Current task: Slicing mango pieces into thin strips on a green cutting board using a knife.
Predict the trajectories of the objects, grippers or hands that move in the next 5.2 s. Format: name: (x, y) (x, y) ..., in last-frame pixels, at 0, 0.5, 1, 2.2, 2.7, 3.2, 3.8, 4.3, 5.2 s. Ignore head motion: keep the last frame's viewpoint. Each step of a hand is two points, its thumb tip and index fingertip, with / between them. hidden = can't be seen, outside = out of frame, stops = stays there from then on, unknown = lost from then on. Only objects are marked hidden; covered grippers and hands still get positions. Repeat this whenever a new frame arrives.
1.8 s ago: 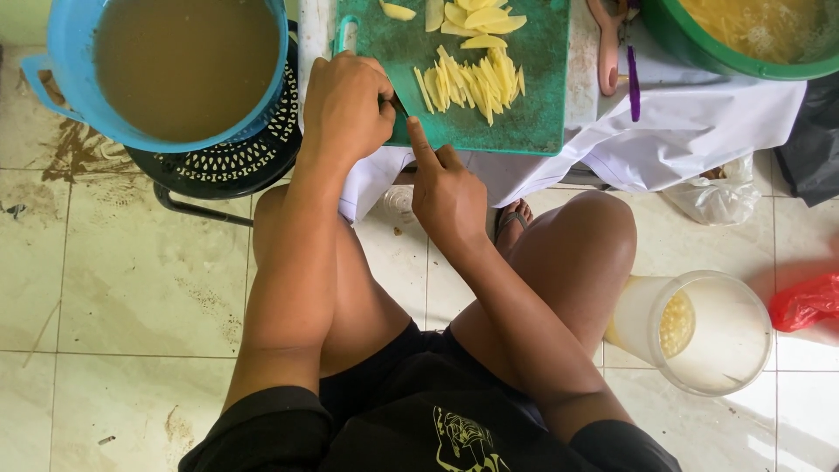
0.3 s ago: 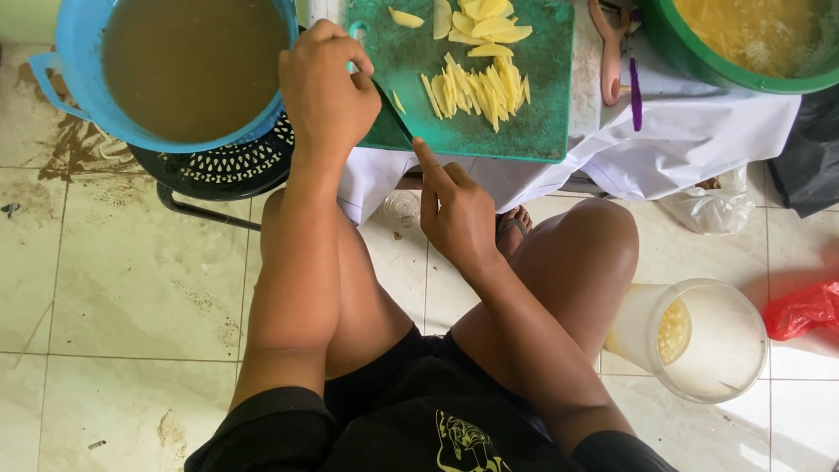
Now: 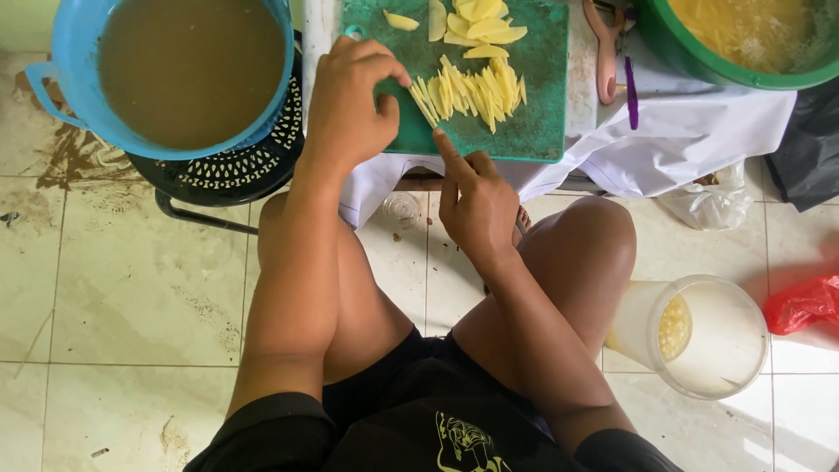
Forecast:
knife with black handle: (429, 115) (457, 127) (543, 115) (513, 127) (461, 134) (440, 123) (415, 120) (411, 110) (412, 119)
mango slice: (422, 102) (454, 99) hidden hidden hidden hidden hidden hidden hidden
mango slice: hidden hidden (464, 23) (435, 59) (409, 111) (412, 112) (409, 111) stops
left hand: (378, 100)/(403, 92) (435, 114)/(452, 102) (452, 53)/(465, 38) (423, 46)/(435, 39) (399, 85)/(407, 75) (401, 106)/(401, 111) (392, 103)/(396, 105) stops
right hand: (456, 173)/(440, 134) (478, 172)/(457, 137) (556, 174)/(569, 129) (531, 188)/(537, 145) (482, 190)/(483, 146) (463, 182)/(460, 137) (438, 182)/(430, 136) (429, 175)/(423, 126) (427, 177)/(425, 133)

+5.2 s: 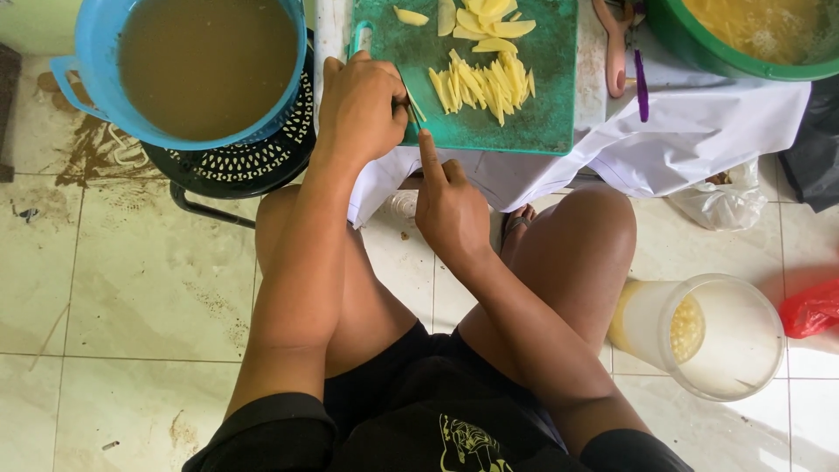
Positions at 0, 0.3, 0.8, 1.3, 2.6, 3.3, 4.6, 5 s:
knife with black handle: (416, 118) (413, 107) (419, 112) (414, 116) (409, 111) (407, 118) (418, 134) (480, 116)
left hand: (392, 104)/(398, 106) (392, 103)/(395, 108) (391, 106)/(393, 116) (390, 108)/(392, 117) (391, 107)/(393, 114) (383, 110)/(383, 121) (375, 75)/(387, 66) (414, 84)/(423, 79)
right hand: (431, 177)/(429, 132) (429, 171)/(426, 122) (433, 178)/(432, 131) (428, 177)/(426, 130) (425, 174)/(423, 125) (427, 187)/(423, 139) (445, 182)/(427, 148) (494, 166)/(484, 126)

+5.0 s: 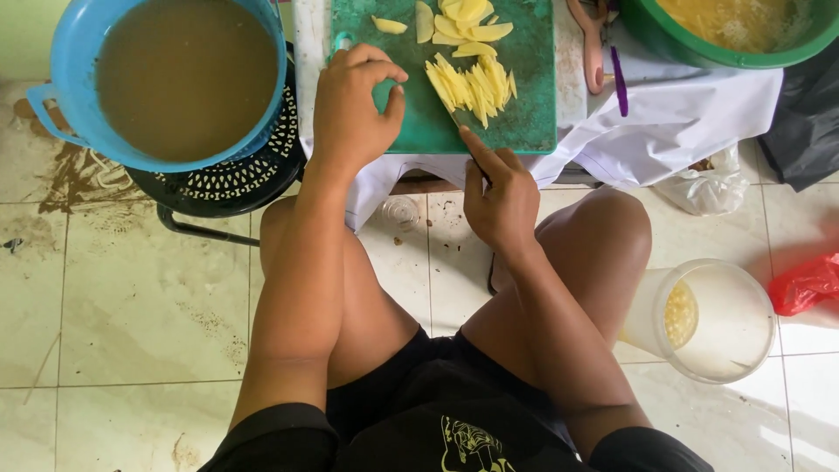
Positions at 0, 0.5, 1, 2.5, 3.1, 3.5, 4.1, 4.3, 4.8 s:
knife with black handle: (460, 121) (505, 117) (515, 134) (583, 106) (563, 111) (460, 122) (417, 120) (412, 120) (406, 119)
pile of thin mango strips: (473, 87) (493, 91) (507, 88) (472, 84) stops
mango slice: (475, 50) hidden hidden hidden hidden (399, 84) (400, 101) stops
left hand: (394, 93)/(402, 88) (493, 89)/(493, 69) (519, 93)/(506, 97) (456, 45)/(486, 35) (451, 16)/(463, 10) (390, 85)/(390, 71) (386, 110)/(393, 110) (385, 109)/(393, 109) (379, 103)/(389, 108)
right hand: (476, 168)/(464, 131) (513, 169)/(515, 129) (519, 179)/(512, 141) (582, 168)/(600, 121) (567, 164)/(579, 121) (476, 173)/(479, 131) (438, 176)/(435, 135) (433, 177)/(427, 135) (425, 179)/(420, 135)

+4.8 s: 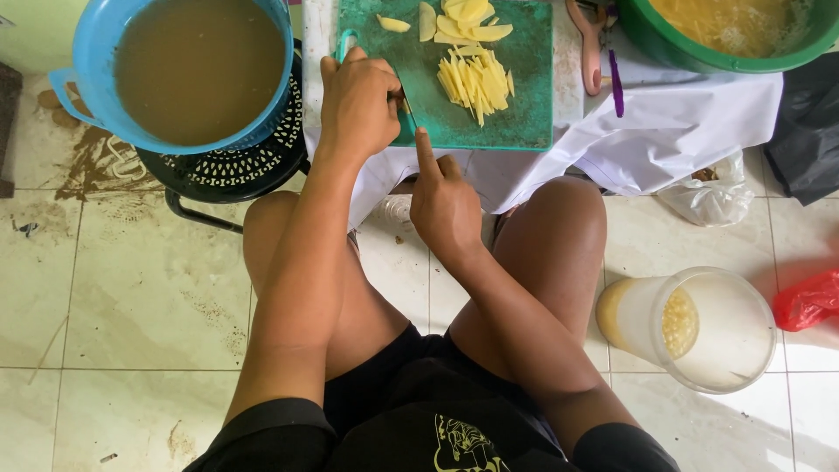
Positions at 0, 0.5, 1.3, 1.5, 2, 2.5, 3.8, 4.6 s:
knife with black handle: (412, 115) (410, 105) (410, 113) (409, 110) (410, 106) (406, 103) (405, 105) (450, 114)
left hand: (385, 100)/(395, 104) (387, 96)/(394, 106) (384, 99)/(392, 107) (384, 99)/(392, 104) (384, 100)/(393, 108) (384, 100)/(392, 110) (379, 99)/(387, 106) (427, 92)/(428, 91)
right hand: (428, 176)/(425, 132) (426, 163)/(422, 118) (427, 176)/(422, 129) (422, 168)/(421, 121) (426, 171)/(424, 125) (421, 162)/(420, 116) (419, 162)/(419, 119) (466, 156)/(449, 123)

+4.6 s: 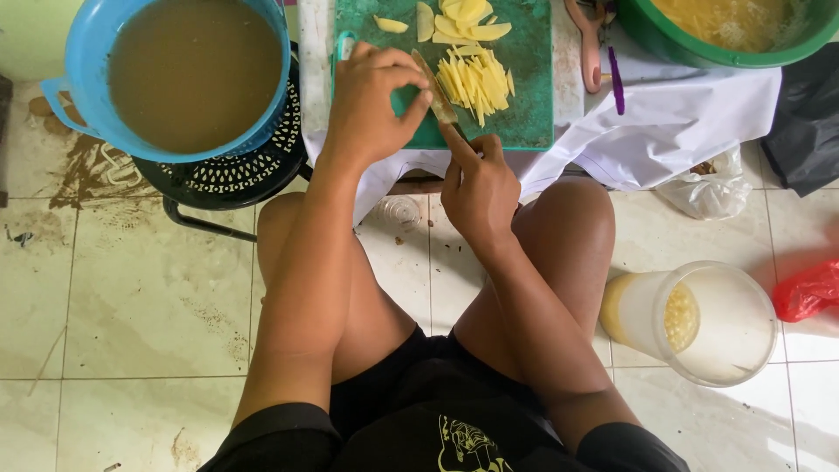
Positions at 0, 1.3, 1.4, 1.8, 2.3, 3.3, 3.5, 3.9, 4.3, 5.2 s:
knife with black handle: (447, 115) (571, 118) (570, 118) (565, 114) (503, 120) (419, 124) (416, 120) (412, 120) (407, 104) (409, 114)
mango slice: hidden hidden hidden (497, 19) (421, 89) (403, 105) stops
left hand: (424, 94)/(425, 92) (497, 39)/(500, 35) (499, 33)/(502, 35) (490, 20)/(498, 19) (410, 73)/(419, 72) (388, 102)/(388, 106) stops
right hand: (463, 157)/(447, 125) (563, 165)/(580, 123) (561, 166)/(579, 123) (557, 163)/(574, 121) (517, 166)/(521, 124) (439, 181)/(433, 140) (437, 178)/(429, 135) (432, 175)/(424, 133) (423, 156)/(419, 111) (427, 165)/(422, 125)

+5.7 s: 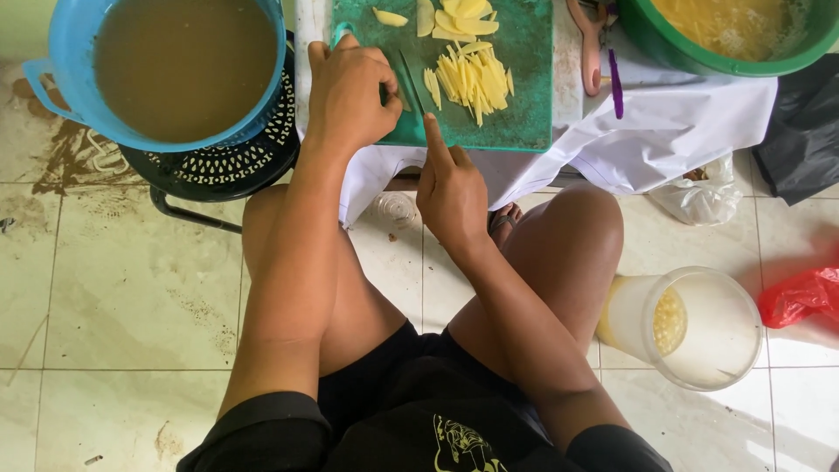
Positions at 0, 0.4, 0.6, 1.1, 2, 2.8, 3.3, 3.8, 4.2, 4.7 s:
knife with black handle: (419, 101) (411, 111) (410, 112) (426, 98) (417, 97) (408, 100) (406, 112) (467, 114) (479, 130) (576, 108)
pile of thin mango strips: (475, 80) (475, 80) (475, 80) (475, 80) (475, 80) (475, 80) (475, 80) (475, 80) (489, 81) (489, 90)
mango slice: (402, 98) hidden hidden hidden hidden hidden (396, 87) (456, 87) hidden hidden
left hand: (389, 95)/(387, 103) (388, 93)/(386, 102) (388, 92)/(387, 101) (388, 97)/(387, 107) (387, 97)/(385, 105) (385, 98)/(383, 108) (362, 67)/(365, 73) (463, 104)/(452, 102) (485, 99)/(464, 110) (450, 45)/(460, 30)
right hand: (435, 161)/(432, 117) (429, 170)/(422, 124) (429, 171)/(423, 123) (439, 156)/(436, 113) (431, 155)/(429, 112) (426, 154)/(422, 111) (430, 170)/(420, 123) (482, 161)/(465, 126) (485, 168)/(470, 133) (581, 164)/(596, 119)

